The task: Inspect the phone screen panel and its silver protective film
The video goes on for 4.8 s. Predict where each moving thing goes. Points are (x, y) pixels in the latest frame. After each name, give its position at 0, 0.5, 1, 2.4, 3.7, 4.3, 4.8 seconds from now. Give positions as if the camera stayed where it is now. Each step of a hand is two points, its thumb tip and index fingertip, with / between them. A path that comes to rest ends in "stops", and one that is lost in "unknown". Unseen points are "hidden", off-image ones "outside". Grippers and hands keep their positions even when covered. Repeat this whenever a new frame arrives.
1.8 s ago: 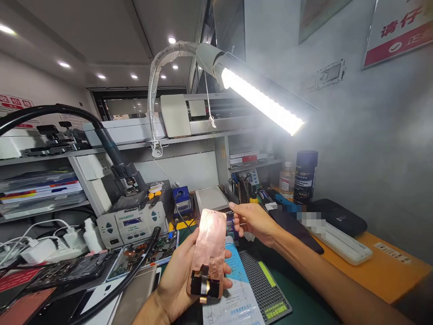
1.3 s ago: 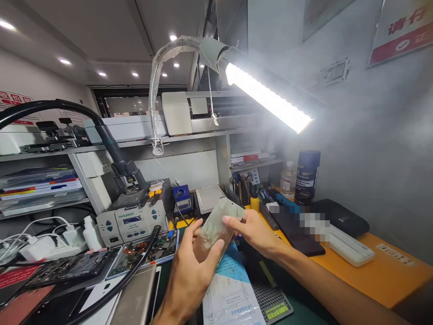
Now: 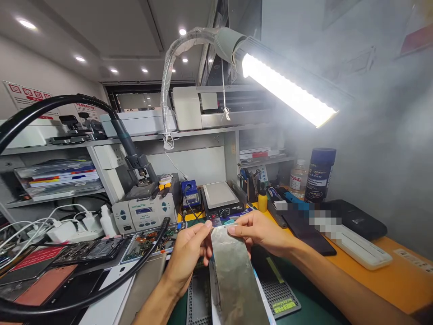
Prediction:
phone screen panel with silver film and copper back: (235, 279) (236, 279) (235, 279) (235, 271) (200, 257) (219, 253) (219, 227)
left hand: (215, 223)/(215, 241) (214, 229)/(214, 238) (212, 229)/(212, 237) (212, 224)/(213, 235) (195, 216)/(196, 223) (200, 216)/(198, 225) (220, 229)/(213, 228)
right hand: (230, 230)/(238, 243) (232, 230)/(237, 242) (232, 233)/(238, 242) (231, 218)/(235, 229) (227, 220)/(227, 240) (222, 249)/(237, 256) (226, 226)/(237, 240)

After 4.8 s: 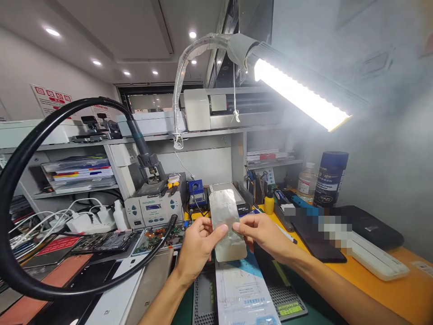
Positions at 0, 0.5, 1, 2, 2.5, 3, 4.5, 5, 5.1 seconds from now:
phone screen panel with silver film and copper back: (227, 226) (225, 227) (228, 224) (233, 232) (227, 235) (231, 234) (235, 238) (241, 242) (241, 243)
left hand: (227, 228)/(220, 227) (221, 223)/(216, 245) (219, 220)/(222, 219) (226, 227)/(226, 243) (221, 223)/(230, 234) (229, 229)/(229, 237) (227, 229)/(229, 250) (232, 233)/(232, 256) (230, 234)/(231, 255)
right hand: (233, 226)/(243, 240) (233, 229)/(241, 243) (236, 225)/(242, 239) (234, 221)/(239, 239) (233, 225)/(243, 245) (231, 227)/(233, 237) (240, 212)/(241, 230) (239, 216)/(250, 234) (241, 214)/(250, 234)

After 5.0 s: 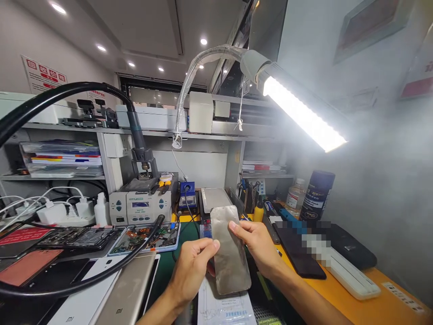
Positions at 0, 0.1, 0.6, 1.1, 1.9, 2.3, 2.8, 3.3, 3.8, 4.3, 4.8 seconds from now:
phone screen panel with silver film and copper back: (229, 250) (229, 251) (217, 228) (177, 238) (189, 244) (189, 244) (183, 240) (187, 242) (188, 242) (188, 246) (221, 245)
left hand: (221, 240)/(219, 264) (219, 240)/(217, 263) (206, 226)/(205, 240) (192, 236)/(193, 236) (205, 239)/(203, 241) (205, 238)/(202, 240) (199, 236)/(197, 238) (200, 230)/(201, 242) (203, 235)/(202, 243) (196, 228)/(195, 240) (209, 239)/(214, 243)
right hand: (230, 223)/(239, 243) (232, 221)/(239, 242) (237, 215)/(226, 221) (213, 259)/(207, 248) (211, 278)/(207, 281) (211, 280)/(207, 283) (208, 284)/(205, 285) (202, 284)/(214, 292) (206, 278)/(215, 294) (234, 256)/(227, 255) (223, 235)/(225, 250)

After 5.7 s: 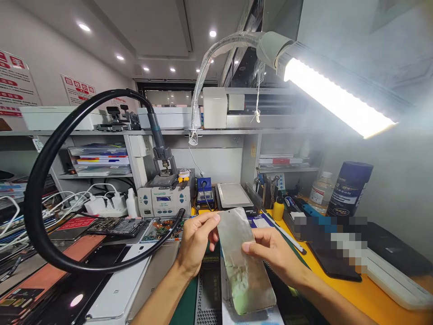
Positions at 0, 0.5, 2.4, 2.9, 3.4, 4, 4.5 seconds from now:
phone screen panel with silver film and copper back: (244, 261) (245, 269) (251, 266) (253, 263) (257, 257) stops
left hand: (220, 216)/(225, 222) (236, 229)/(233, 244) unknown
right hand: (243, 246)/(241, 257) (248, 244)/(251, 271) (262, 255)/(252, 250) (264, 258)/(257, 249) (254, 239)/(251, 243) (253, 242)/(249, 245) (252, 246)/(249, 246)

